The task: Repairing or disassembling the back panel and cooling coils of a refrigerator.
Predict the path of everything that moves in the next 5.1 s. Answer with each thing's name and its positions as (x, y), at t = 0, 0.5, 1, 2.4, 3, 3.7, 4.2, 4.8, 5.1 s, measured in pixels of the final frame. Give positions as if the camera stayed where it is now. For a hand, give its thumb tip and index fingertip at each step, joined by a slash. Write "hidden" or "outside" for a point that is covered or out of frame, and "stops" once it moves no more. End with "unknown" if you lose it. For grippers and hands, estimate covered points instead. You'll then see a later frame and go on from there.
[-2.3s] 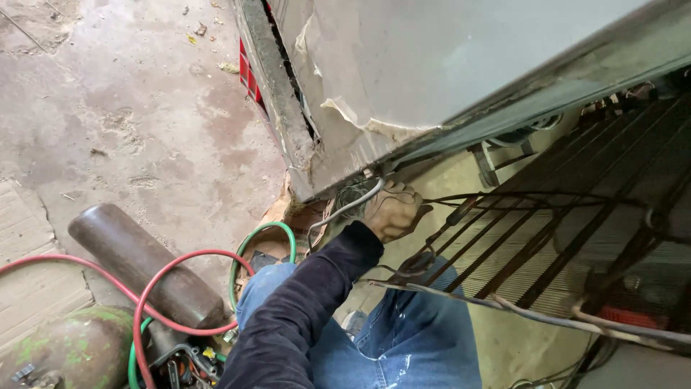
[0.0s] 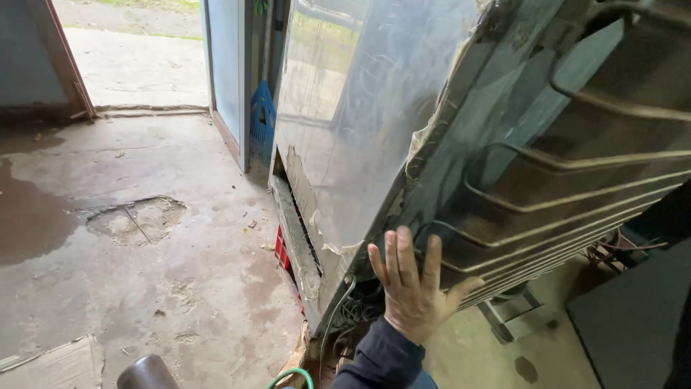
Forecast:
black wire condenser coil grid: (561, 194) (556, 206) (560, 188) (564, 197) (554, 195) (616, 254) (585, 228) (568, 214) (572, 198)
red and yellow screwdriver: hidden (679, 94) (671, 83) (672, 80) (679, 78) outside (676, 107) (662, 92) (688, 90)
left hand: (482, 284)/(432, 240) (475, 280)/(418, 246) (472, 278)/(415, 244) (457, 228)/(369, 160) (442, 164)/(383, 117) (544, 162)/(561, 143) (557, 147)/(550, 149) (522, 190)/(528, 107) (493, 155)/(521, 91)

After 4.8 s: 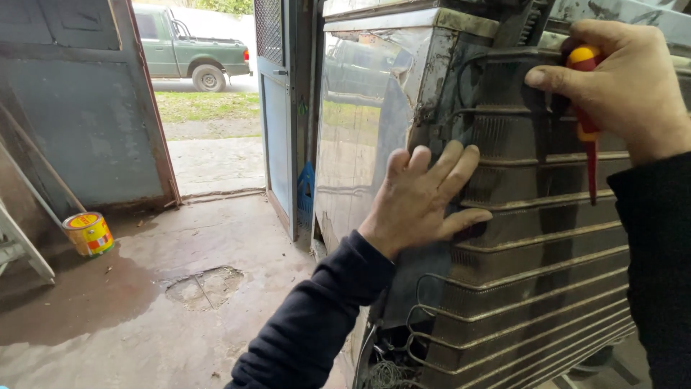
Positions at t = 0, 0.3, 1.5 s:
black wire condenser coil grid: (534, 232) (541, 220) (532, 224)
red and yellow screwdriver: (587, 124) (615, 120) (587, 112)
left hand: (488, 215)/(473, 149) (463, 189)/(469, 138) (431, 201)/(389, 170)
right hand: (532, 81)/(555, 62) (537, 71)/(567, 51) (520, 81)/(543, 67)

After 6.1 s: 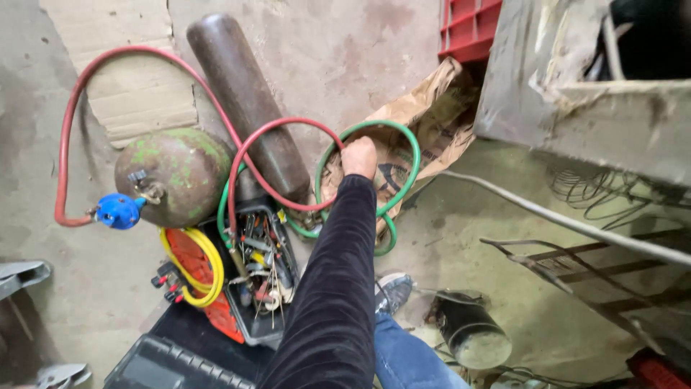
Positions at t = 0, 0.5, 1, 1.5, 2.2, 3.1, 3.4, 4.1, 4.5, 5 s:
left hand: (366, 147)/(366, 151) (367, 175)/(368, 169) unknown

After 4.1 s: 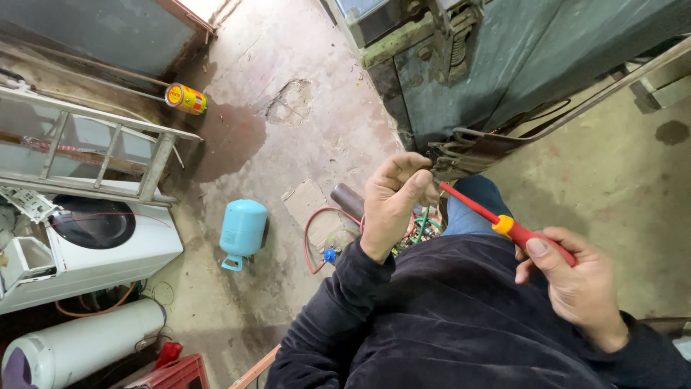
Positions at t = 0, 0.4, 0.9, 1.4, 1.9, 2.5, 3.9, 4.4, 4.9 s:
black wire condenser coil grid: (556, 119) (556, 119) (567, 116) (562, 92) (536, 67) (508, 58) (480, 70) (459, 119) (459, 119)
red and yellow screwdriver: (506, 226) (521, 219) (514, 215) (494, 188) (478, 147) (460, 149) (428, 165) (423, 164) (404, 168)
small metal screw: (435, 179) (448, 157) (443, 155) (428, 132) (410, 104) hidden hidden hidden hidden
left hand: (421, 172)/(425, 166) (450, 166)/(447, 142) (442, 155)/(444, 141) (456, 163)/(453, 139) (465, 137)/(457, 128) (442, 134)/(436, 124) (401, 109)/(425, 121) (406, 100)/(421, 114) (394, 115)/(414, 123)
right hand: (535, 244)/(526, 236) (547, 243)/(535, 235) (540, 238)/(532, 228) (509, 211)/(513, 203) (488, 164)/(499, 161) (462, 163)/(479, 167) (443, 176)/(435, 179) (429, 179)/(428, 189) (405, 187)/(415, 183)

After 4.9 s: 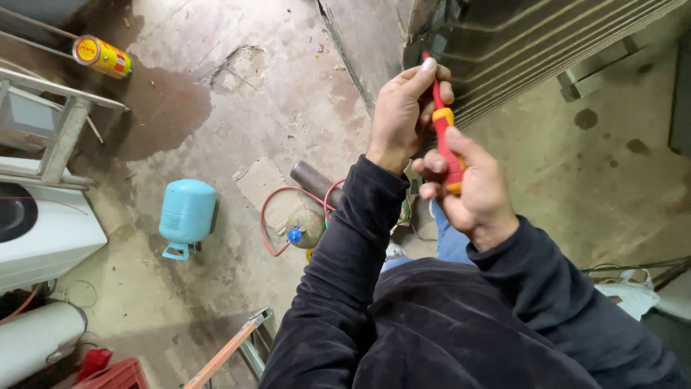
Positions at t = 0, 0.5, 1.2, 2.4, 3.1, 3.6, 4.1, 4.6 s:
red and yellow screwdriver: (444, 120) (465, 118) (470, 115) (459, 116) (477, 247) (425, 238) (500, 191) (504, 208)
left hand: (427, 66)/(446, 77) (441, 60)/(458, 70) (438, 55)/(454, 63) (436, 44)/(449, 53) (332, 260)/(339, 265) (359, 247)/(365, 248) (412, 219)/(411, 222) (437, 226)/(438, 230)
right hand: (448, 139)/(450, 138) (466, 135)/(470, 134) (466, 138)/(481, 140) (459, 132)/(452, 135) (475, 259)/(488, 248) (432, 252)/(441, 245) (505, 206)/(508, 200) (509, 222)/(512, 219)

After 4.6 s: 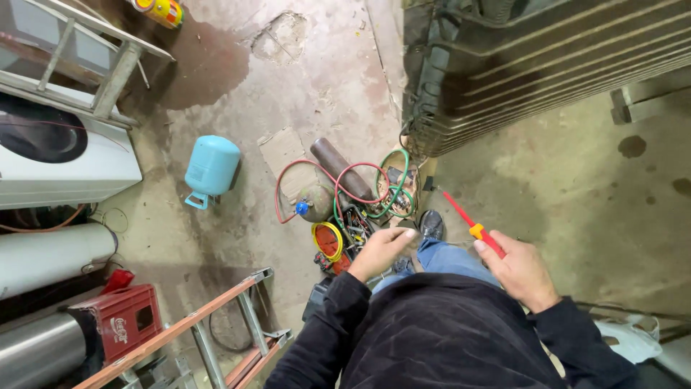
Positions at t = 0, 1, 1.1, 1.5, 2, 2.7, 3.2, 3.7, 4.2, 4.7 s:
red and yellow screwdriver: (477, 231) (305, 76) (300, 15) outside outside outside (371, 48) (380, 57) (373, 70) (363, 119)
left hand: (412, 234)/(415, 238) (301, 49)/(312, 62) outside/(307, 10) outside outside outside/(305, 2) (377, 49)/(379, 52) (377, 54)/(381, 56) (379, 64)/(379, 65) (382, 29)/(392, 32)
right hand: (477, 246)/(484, 243) (361, 136)/(358, 120) (338, 99)/(337, 89) outside outside (310, 4)/(321, 9) (371, 51)/(380, 55) (380, 68)/(390, 73) (367, 68)/(380, 79) (360, 116)/(360, 123)

